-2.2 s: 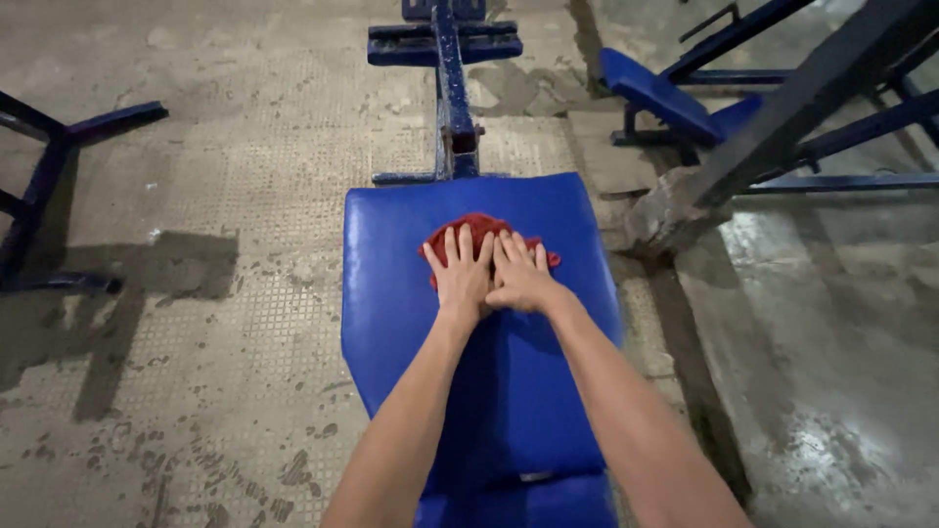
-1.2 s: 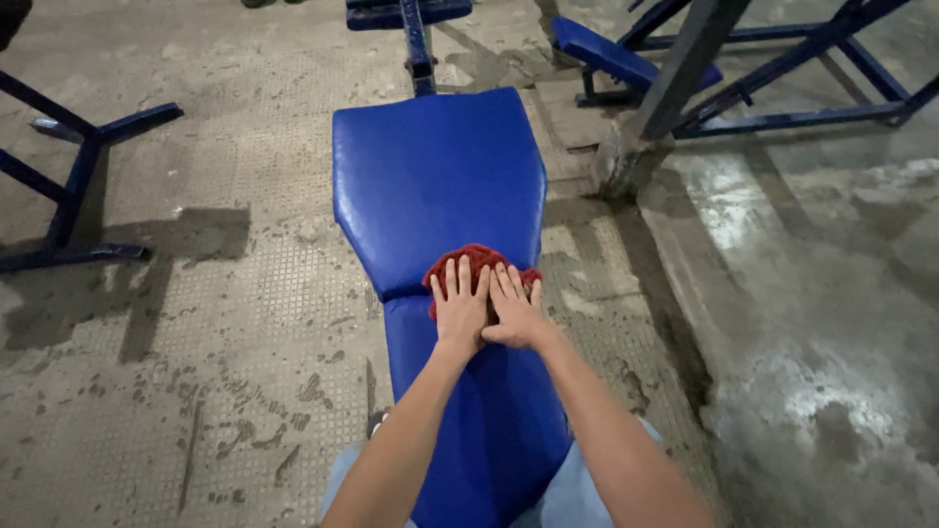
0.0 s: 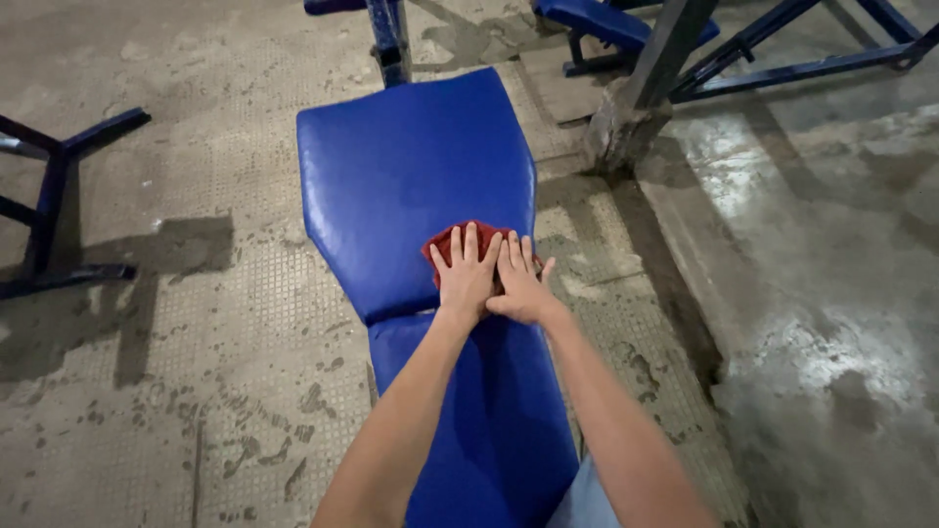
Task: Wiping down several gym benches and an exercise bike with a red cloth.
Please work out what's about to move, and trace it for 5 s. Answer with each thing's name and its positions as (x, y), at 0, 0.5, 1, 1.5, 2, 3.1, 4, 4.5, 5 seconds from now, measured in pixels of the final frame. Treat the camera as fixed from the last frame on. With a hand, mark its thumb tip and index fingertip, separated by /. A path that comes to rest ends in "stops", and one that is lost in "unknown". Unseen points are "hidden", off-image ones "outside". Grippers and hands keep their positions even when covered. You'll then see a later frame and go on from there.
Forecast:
red cloth: (477, 249) (483, 195) (480, 121) (481, 103) (484, 102) (506, 207) (486, 307) (447, 365) (427, 321)
left hand: (495, 266)/(496, 232) (510, 211)/(504, 176) (508, 136)/(504, 105) (513, 112)/(508, 88) (518, 108)/(509, 84) (537, 225)/(535, 204) (494, 329)/(493, 317) (453, 398)/(447, 362) (442, 343)/(417, 313)
right hand: (488, 306)/(505, 237) (498, 241)/(513, 183) (499, 168)/(513, 120) (501, 132)/(510, 92) (510, 127)/(510, 89) (531, 253)/(538, 217) (496, 362)/(491, 300) (464, 453)/(465, 364) (438, 382)/(446, 314)

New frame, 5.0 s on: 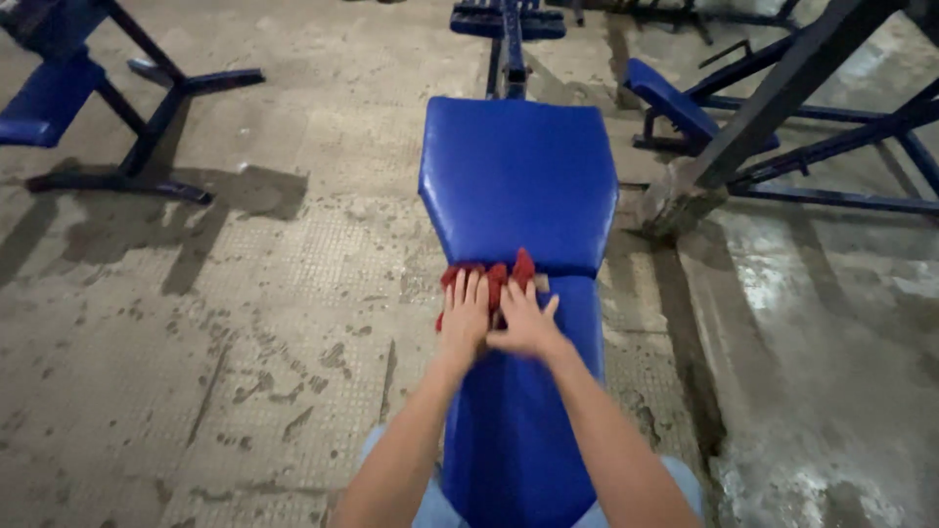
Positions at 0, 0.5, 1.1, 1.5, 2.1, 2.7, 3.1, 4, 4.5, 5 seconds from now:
red cloth: (490, 286) (485, 283) (491, 290) (499, 314) (561, 285) (487, 286) (475, 322) (484, 285) (504, 294) (527, 297)
left hand: (495, 311)/(481, 278) (497, 304)/(485, 269) (504, 319)/(495, 281) (508, 348)/(497, 306) (572, 304)/(573, 272) (477, 318)/(474, 282) (478, 353)/(466, 315) (496, 313)/(486, 278) (513, 326)/(507, 288) (540, 335)/(532, 289)
right hand: (488, 340)/(507, 286) (486, 340)/(505, 284) (495, 360)/(511, 297) (497, 394)/(519, 326) (551, 342)/(583, 291) (476, 360)/(493, 296) (483, 402)/(487, 328) (491, 359)/(504, 294) (504, 369)/(522, 305) (525, 373)/(545, 314)

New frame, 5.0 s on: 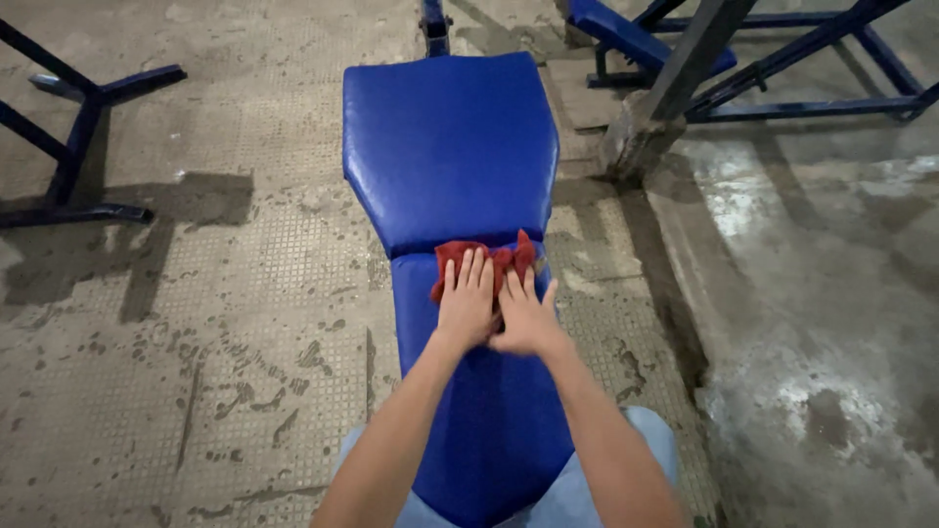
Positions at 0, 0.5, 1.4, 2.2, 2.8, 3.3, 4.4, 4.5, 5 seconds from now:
red cloth: (483, 265) (501, 278) (517, 286) (527, 310) (524, 344) (502, 374) (468, 368) (468, 357) (462, 373)
left hand: (502, 302)/(486, 256) (514, 310)/(503, 266) (526, 320)/(523, 275) (545, 349)/(542, 302) (547, 386)/(535, 333) (525, 416)/(503, 363) (498, 409)/(470, 353) (490, 394)/(468, 342) (485, 404)/(458, 357)
right hand: (493, 344)/(505, 280) (508, 357)/(522, 291) (522, 364)/(540, 297) (532, 389)/(550, 318) (531, 420)/(547, 346) (506, 460)/(525, 377) (475, 451)/(491, 372) (478, 445)/(489, 366) (479, 461)/(482, 375)

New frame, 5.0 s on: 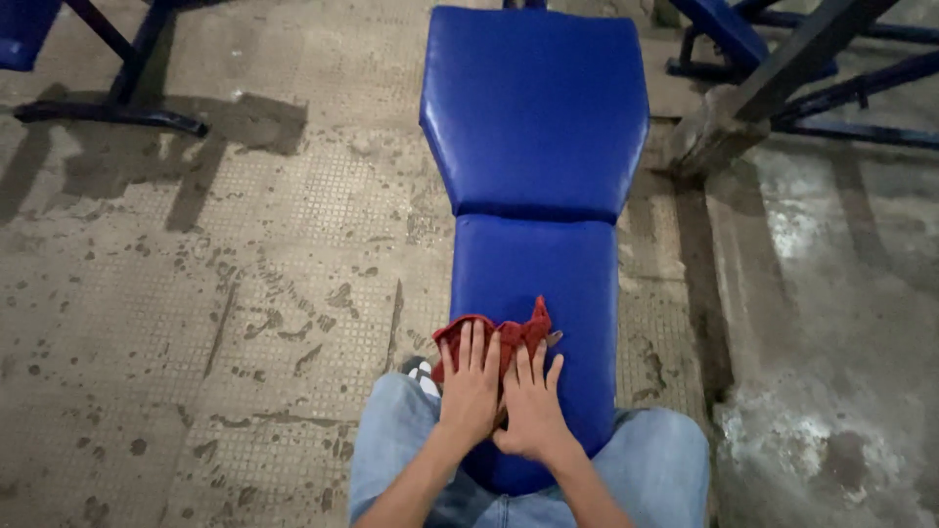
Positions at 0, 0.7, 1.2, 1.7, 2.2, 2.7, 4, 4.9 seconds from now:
red cloth: (493, 342) (489, 308) (488, 306) (485, 196) (459, 115) (455, 63) (538, 196) (582, 166)
left hand: (510, 375)/(492, 325) (498, 343)/(485, 295) (502, 341)/(482, 295) (507, 230)/(479, 182) (483, 143)/(457, 98) (471, 95)/(449, 49) (546, 231)/(544, 182) (597, 200)/(601, 152)
right hand: (495, 427)/(512, 347) (492, 388)/(505, 319) (496, 391)/(508, 316) (494, 270)/(504, 204) (462, 180)/(481, 120) (453, 120)/(471, 69) (531, 263)/(560, 200) (564, 224)/(617, 167)

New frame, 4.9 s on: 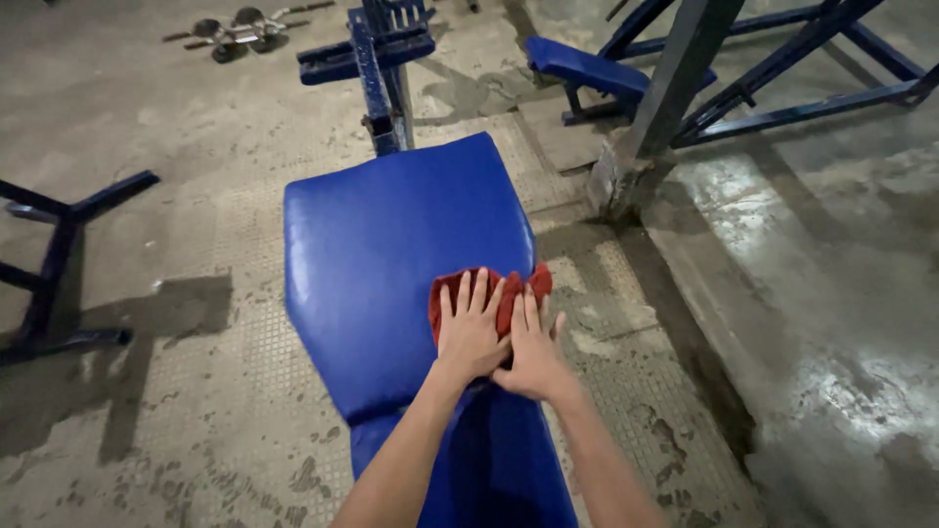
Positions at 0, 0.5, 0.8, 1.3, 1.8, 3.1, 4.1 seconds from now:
red cloth: (487, 301) (491, 220) (489, 205) (487, 277) (486, 380) outside outside
left hand: (516, 330)/(502, 278) (521, 243)/(507, 197) (520, 221)/(508, 180) (518, 306)/(500, 256) (515, 420)/(490, 361) outside outside
right hand: (489, 373)/(524, 290) (496, 280)/(522, 214) (500, 263)/(527, 204) (495, 344)/(521, 273) (495, 466)/(517, 378) outside outside

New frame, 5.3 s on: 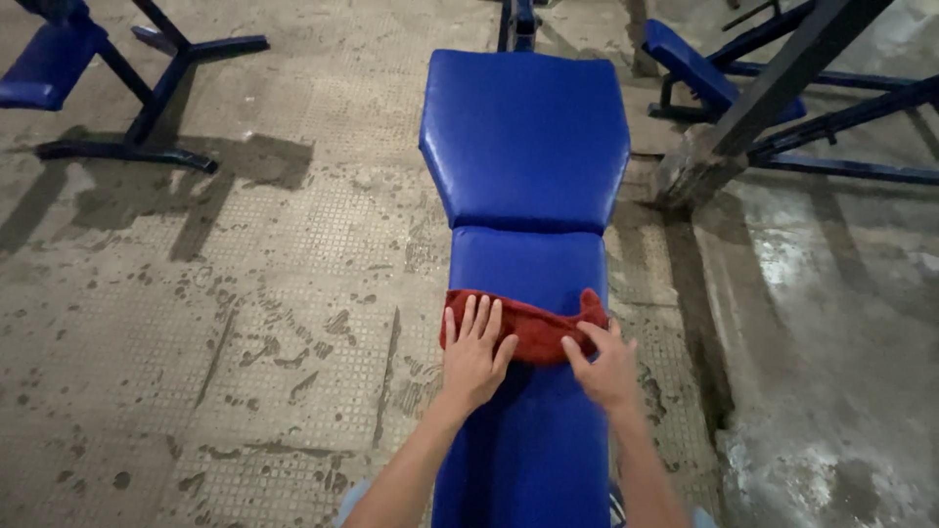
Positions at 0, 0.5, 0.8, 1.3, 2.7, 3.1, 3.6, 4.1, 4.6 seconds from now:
red cloth: (524, 329) (520, 317) (515, 262) (513, 277) (513, 239) (507, 274) (520, 367) (554, 499) (558, 407)
left hand: (516, 341)/(494, 300) (528, 327)/(487, 290) (520, 271)/(490, 232) (512, 293)/(478, 254) (505, 248)/(496, 212) (501, 294)/(486, 257) (525, 388)/(505, 350) (562, 524)/(548, 475) (600, 423)/(581, 380)
right hand: (563, 344)/(577, 322) (533, 341)/(562, 305) (525, 286)/(554, 249) (520, 309)/(547, 266) (515, 268)/(549, 235) (511, 308)/(539, 264) (533, 401)/(552, 350) outside/(595, 489) (596, 436)/(601, 397)

